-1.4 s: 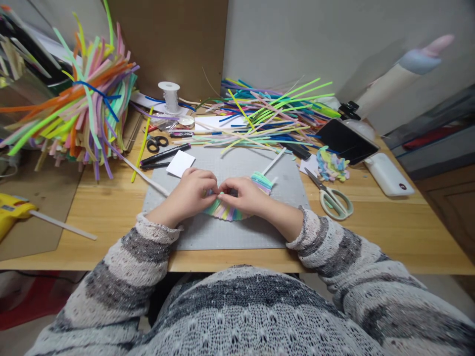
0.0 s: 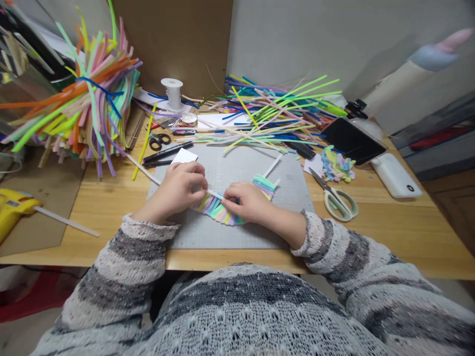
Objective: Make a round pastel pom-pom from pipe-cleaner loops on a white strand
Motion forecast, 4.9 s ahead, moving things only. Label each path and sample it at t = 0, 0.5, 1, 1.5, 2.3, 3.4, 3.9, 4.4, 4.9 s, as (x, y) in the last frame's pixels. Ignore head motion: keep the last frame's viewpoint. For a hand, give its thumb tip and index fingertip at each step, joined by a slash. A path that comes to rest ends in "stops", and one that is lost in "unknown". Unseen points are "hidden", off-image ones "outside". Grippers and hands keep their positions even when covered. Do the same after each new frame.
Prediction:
left hand: (205, 191)/(206, 191) (215, 196)/(218, 195) (216, 207)/(220, 199) (215, 202)/(211, 200) (212, 202)/(213, 198) (212, 203)/(209, 200) (217, 199)/(215, 198) (215, 202)/(219, 196) (218, 210)/(219, 203)
right hand: (222, 202)/(227, 205) (217, 204)/(220, 206) (220, 203)/(220, 205) (224, 202)/(219, 204) (223, 202)/(220, 205) (224, 203)/(219, 206) (222, 201)/(218, 200) (223, 201)/(222, 204) (219, 206)/(219, 207)

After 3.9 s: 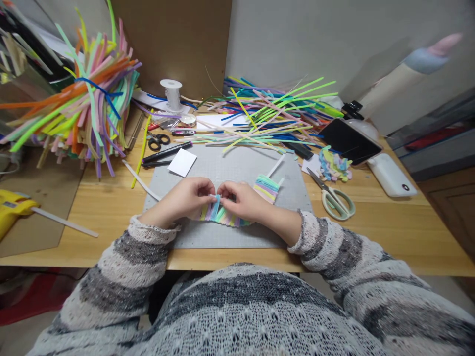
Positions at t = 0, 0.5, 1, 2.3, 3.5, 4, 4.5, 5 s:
left hand: (217, 199)/(214, 198) (214, 202)/(219, 196) (218, 209)/(218, 203) (217, 205)/(214, 203) (213, 204)/(211, 204) (214, 204)/(212, 205) (215, 203)/(214, 203) (217, 199)/(214, 203)

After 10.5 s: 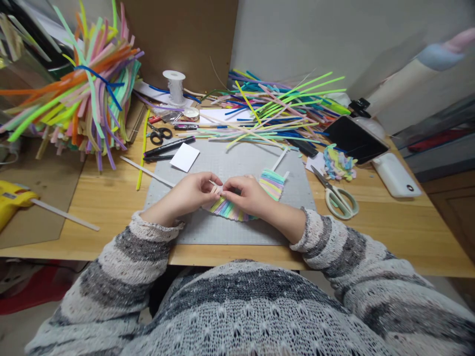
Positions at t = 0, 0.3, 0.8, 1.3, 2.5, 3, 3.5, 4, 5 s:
left hand: (222, 196)/(222, 188) (214, 192)/(219, 191) (223, 192)/(222, 190) (224, 194)/(220, 189) (220, 194)/(218, 195) (218, 195)/(217, 199) (222, 192)/(218, 194) stops

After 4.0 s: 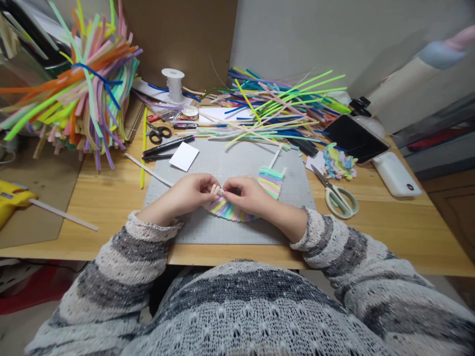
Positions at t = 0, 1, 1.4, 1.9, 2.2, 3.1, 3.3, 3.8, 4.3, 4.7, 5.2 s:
pastel pipe-cleaner loops on white strand: (235, 211) (235, 211) (240, 208) (260, 169) (249, 169) (245, 187) (248, 188) (247, 189) (244, 188) stops
left hand: (221, 198)/(219, 193) (217, 191)/(218, 192) (212, 175)/(214, 174) (205, 158)/(213, 155) (249, 192)/(248, 185) (260, 202)/(266, 160) (262, 201)/(270, 160) (254, 195)/(261, 169) (269, 199)/(266, 199) stops
right hand: (223, 194)/(224, 198) (220, 194)/(223, 198) (227, 185)/(229, 188) (272, 130)/(282, 135) (283, 127)/(290, 137) (271, 201)/(265, 200) (273, 208)/(268, 204) (269, 200)/(266, 200) (269, 199)/(269, 201) (273, 200)/(274, 203) (285, 200)/(286, 203)

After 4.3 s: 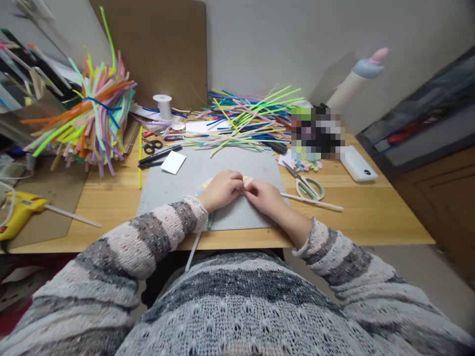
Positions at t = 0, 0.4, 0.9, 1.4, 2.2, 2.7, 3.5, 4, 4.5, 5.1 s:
pastel pipe-cleaner loops on white strand: (224, 184) (223, 184) (223, 184) (220, 184) (217, 185) (214, 187) (211, 156) (211, 169) (217, 148) (219, 147)
left hand: (245, 191)/(244, 192) (243, 190)/(242, 194) (245, 191)/(244, 193) (214, 204)/(226, 194) (206, 219)/(209, 221) (213, 220)/(216, 223) (198, 189)/(200, 187) (195, 190)/(197, 191) (211, 179)/(213, 177) (198, 175)/(198, 177)
right hand: (247, 192)/(247, 194) (250, 192)/(252, 195) (261, 192)/(262, 195) (210, 244)/(202, 240) (229, 238)/(222, 236) (238, 222)/(228, 214) (231, 175)/(233, 175) (231, 183)/(230, 183) (231, 170)/(229, 171) (239, 166)/(238, 169)

